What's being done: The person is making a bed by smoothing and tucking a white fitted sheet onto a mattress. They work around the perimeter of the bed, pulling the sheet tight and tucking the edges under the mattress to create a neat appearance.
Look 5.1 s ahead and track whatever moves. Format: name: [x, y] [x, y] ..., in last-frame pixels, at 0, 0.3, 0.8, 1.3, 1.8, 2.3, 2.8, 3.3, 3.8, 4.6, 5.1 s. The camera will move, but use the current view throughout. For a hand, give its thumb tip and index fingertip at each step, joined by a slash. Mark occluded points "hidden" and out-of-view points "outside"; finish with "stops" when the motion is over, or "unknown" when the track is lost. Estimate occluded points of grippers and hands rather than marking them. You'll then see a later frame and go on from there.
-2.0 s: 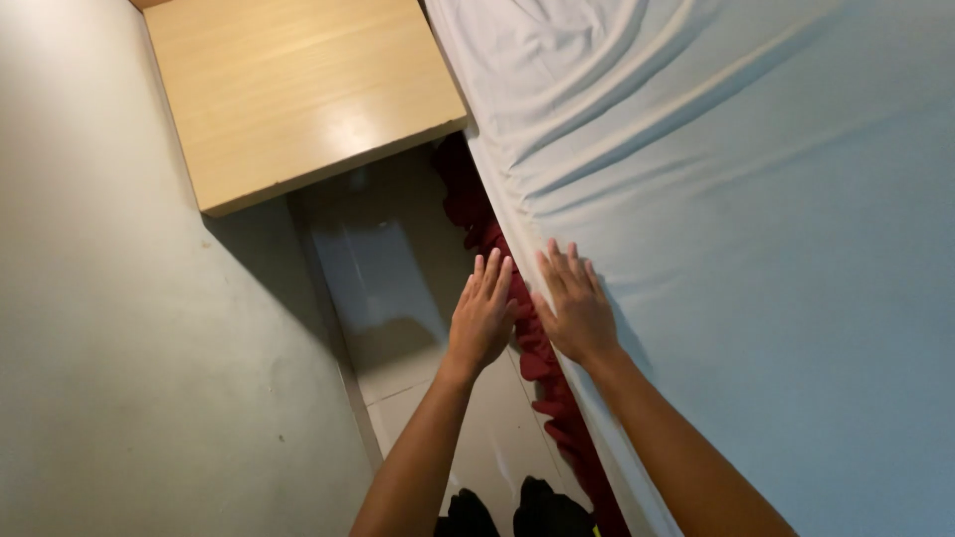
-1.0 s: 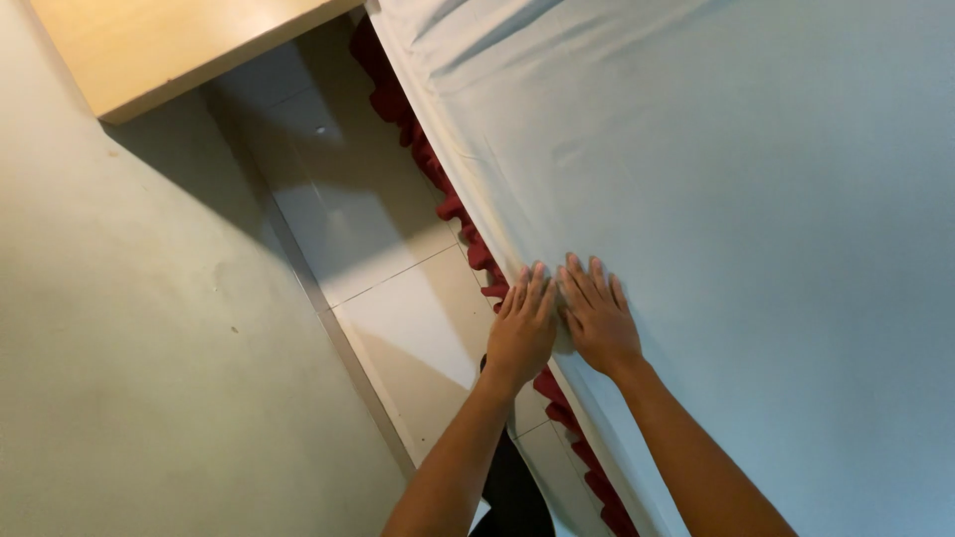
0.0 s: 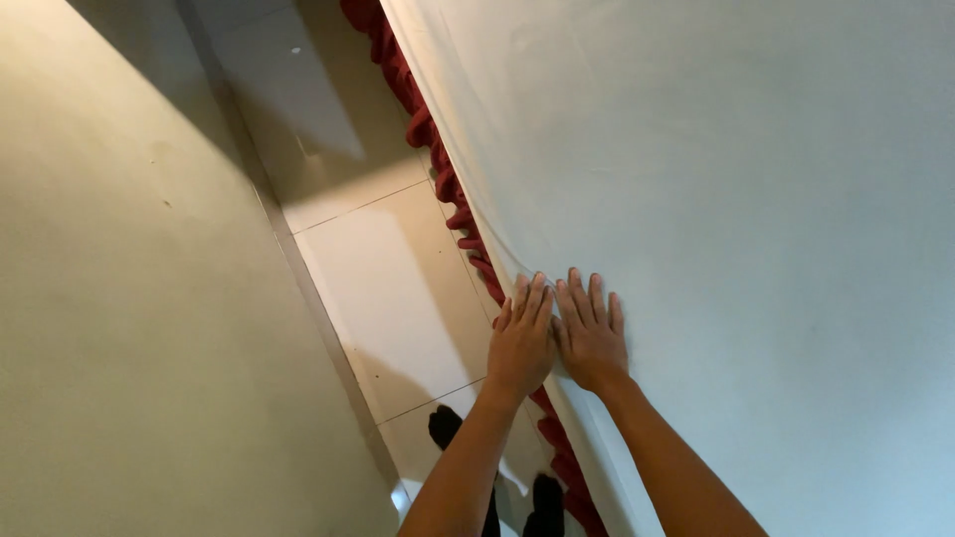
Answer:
white fitted sheet: [709, 239] [727, 254] [747, 290] [764, 324] [762, 388] [776, 423] [791, 429] [783, 440] [780, 445] [780, 460] [792, 472]
left hand: [553, 323]/[548, 288] [555, 309]/[550, 271] [555, 315]/[560, 283] [551, 391]/[561, 348] [562, 437]/[556, 400] [576, 494]/[568, 453] [569, 536]/[569, 491] outside/[552, 525] outside outside [562, 525]/[569, 496]
right hand: [556, 320]/[563, 281] [559, 307]/[565, 267] [560, 315]/[564, 274] [559, 381]/[566, 335] [569, 434]/[572, 392] [577, 491]/[586, 444] [585, 481]/[589, 444] [559, 481]/[577, 436] [580, 482]/[572, 434] outside/[590, 498] [583, 531]/[607, 511]

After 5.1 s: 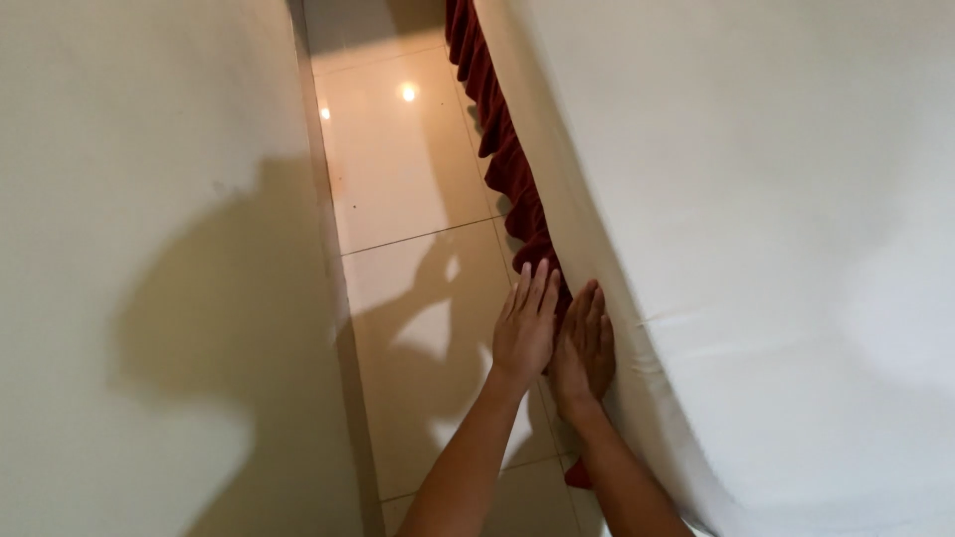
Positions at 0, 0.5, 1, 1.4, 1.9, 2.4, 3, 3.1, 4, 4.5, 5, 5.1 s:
white fitted sheet: [761, 224] [796, 217] [864, 149] [856, 141] [851, 149] [900, 166] [952, 137] [949, 125] [764, 25] stops
left hand: [543, 310]/[551, 271] [560, 290]/[569, 269] [521, 315]/[531, 298] [530, 319]/[539, 299] [535, 320]/[539, 290] [600, 289]/[595, 233] [623, 308]/[623, 258] [626, 306]/[623, 258] [688, 278]/[653, 212] [702, 235]/[658, 149] [609, 172]/[536, 75] [575, 160]/[495, 60]
right hand: [564, 331]/[587, 294] [566, 330]/[583, 293] [559, 377]/[565, 312] [560, 347]/[563, 319] [541, 349]/[565, 313] [602, 335]/[611, 293] [640, 322]/[677, 259] [640, 322]/[675, 257] [788, 265]/[821, 192] [882, 253]/[929, 161] [930, 157]/outside [913, 138]/outside

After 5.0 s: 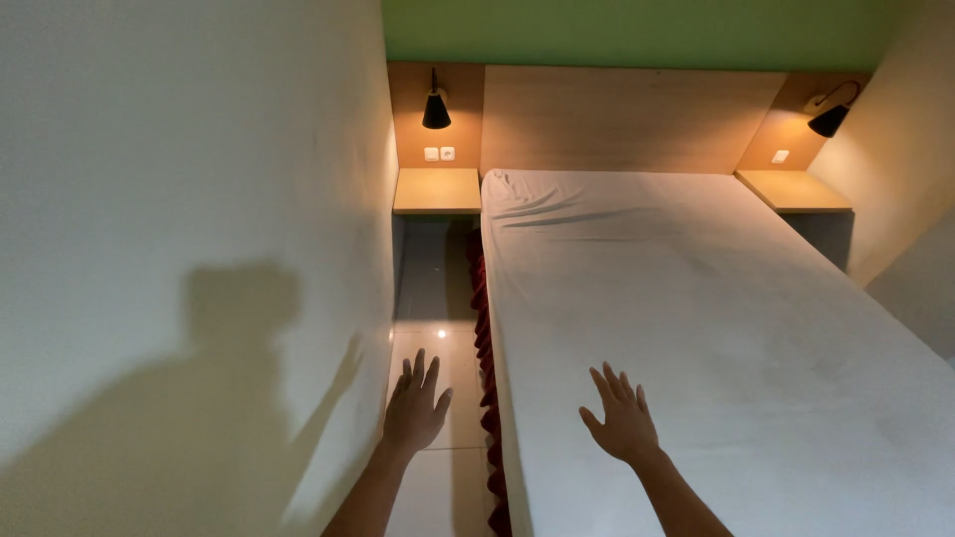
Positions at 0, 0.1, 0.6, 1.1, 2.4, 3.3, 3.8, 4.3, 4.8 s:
white fitted sheet: [679, 343] [679, 343] [679, 343] [679, 343] [679, 343] [679, 343] [533, 213] [534, 216] [537, 207]
left hand: [449, 391]/[433, 357] [437, 384]/[420, 351] [398, 337]/[384, 306] [409, 282]/[398, 257] [430, 191]/[429, 177] [452, 200]/[451, 191] [475, 196]/[477, 183] [483, 190]/[486, 186] [492, 183]/[492, 171]
right hand: [582, 409]/[596, 369] [574, 400]/[587, 360] [537, 353]/[551, 318] [526, 295]/[539, 266] [493, 214]/[503, 198] [494, 213]/[503, 206] [489, 206]/[496, 201] [494, 204]/[498, 196] [503, 191]/[507, 185]

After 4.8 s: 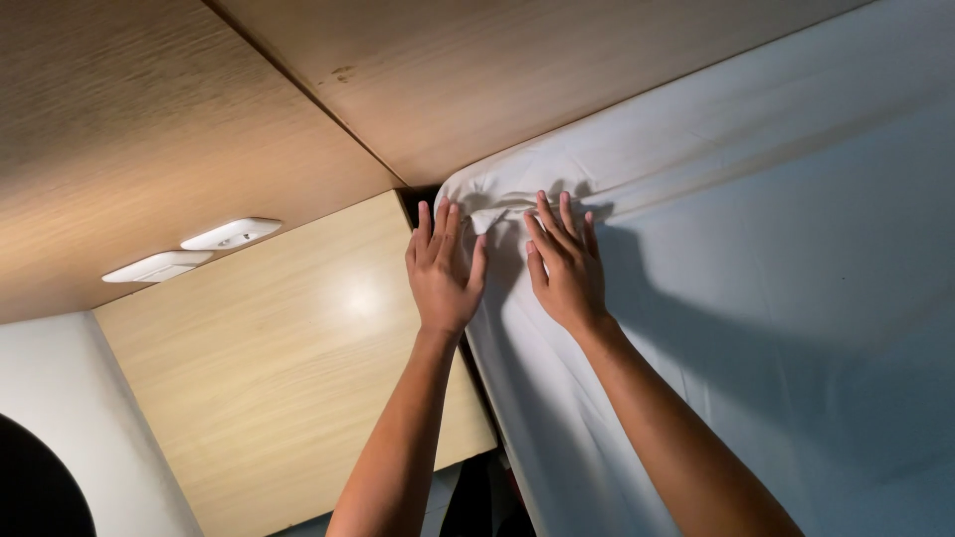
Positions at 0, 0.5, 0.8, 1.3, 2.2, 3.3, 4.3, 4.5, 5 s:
white fitted sheet: [731, 291] [750, 292] [748, 292] [753, 306] [780, 335] [762, 310] [737, 294] [731, 279] [741, 306]
left hand: [479, 241]/[454, 204] [471, 216]/[473, 202] [528, 269]/[530, 218] [523, 285]/[483, 233] [564, 286]/[536, 220] [538, 293]/[508, 240] [513, 280]/[475, 238] [512, 294]/[471, 253] [486, 304]/[457, 270]
right hand: [530, 245]/[527, 213] [518, 237]/[517, 193] [540, 239]/[520, 197] [568, 286]/[578, 243] [580, 308]/[592, 265] [538, 346]/[547, 300] [506, 245]/[504, 205] [507, 238]/[505, 199] [538, 278]/[534, 239]

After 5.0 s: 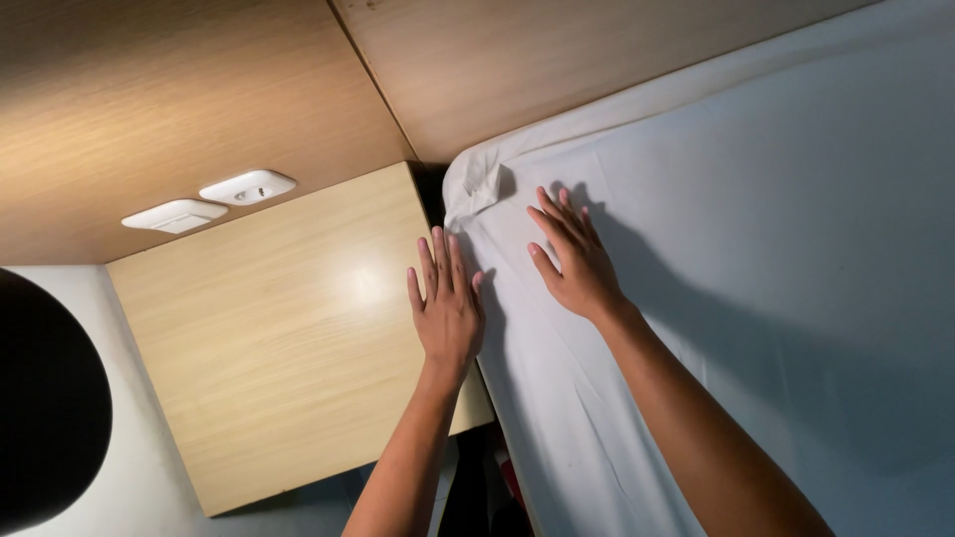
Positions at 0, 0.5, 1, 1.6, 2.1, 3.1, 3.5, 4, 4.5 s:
white fitted sheet: [731, 283] [734, 317] [742, 329] [689, 390] [674, 390] [687, 369] [656, 342] [665, 336] [749, 255]
left hand: [476, 272]/[449, 235] [514, 356]/[496, 309] [483, 482]/[475, 435] [500, 501]/[468, 473] [490, 505]/[473, 488] [470, 390]/[453, 351] [464, 349]/[460, 318] [497, 289]/[472, 246] [476, 286]/[452, 249]
right hand: [532, 248]/[531, 208] [556, 357]/[568, 308] [519, 430]/[532, 370] [505, 453]/[514, 391] [508, 454]/[510, 395] [512, 393]/[510, 348] [511, 324]/[521, 280] [509, 302]/[516, 264] [507, 295]/[507, 257]

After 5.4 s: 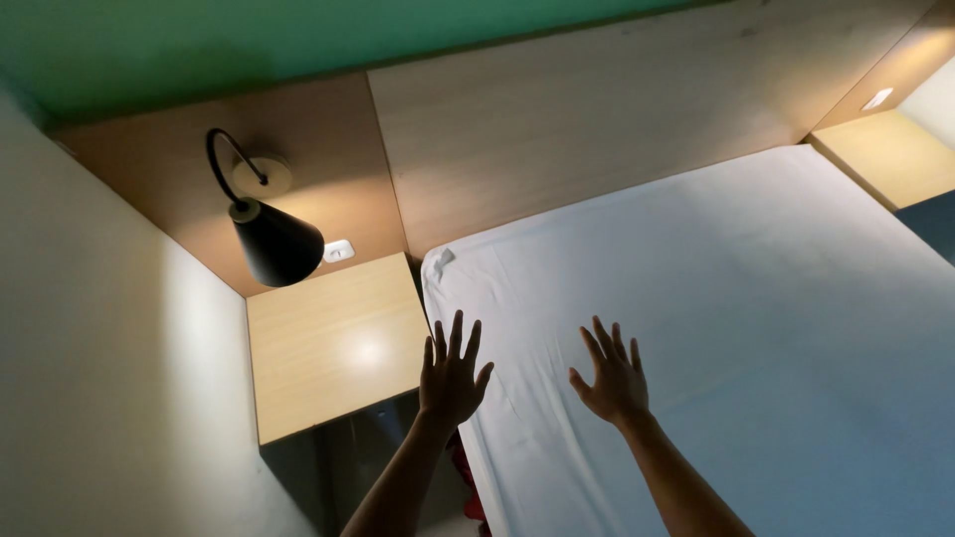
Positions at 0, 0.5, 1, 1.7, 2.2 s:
left hand: [490, 366]/[476, 321] [493, 483]/[471, 416] outside outside outside
right hand: [573, 370]/[585, 324] [671, 477]/[706, 410] outside/[779, 518] outside outside

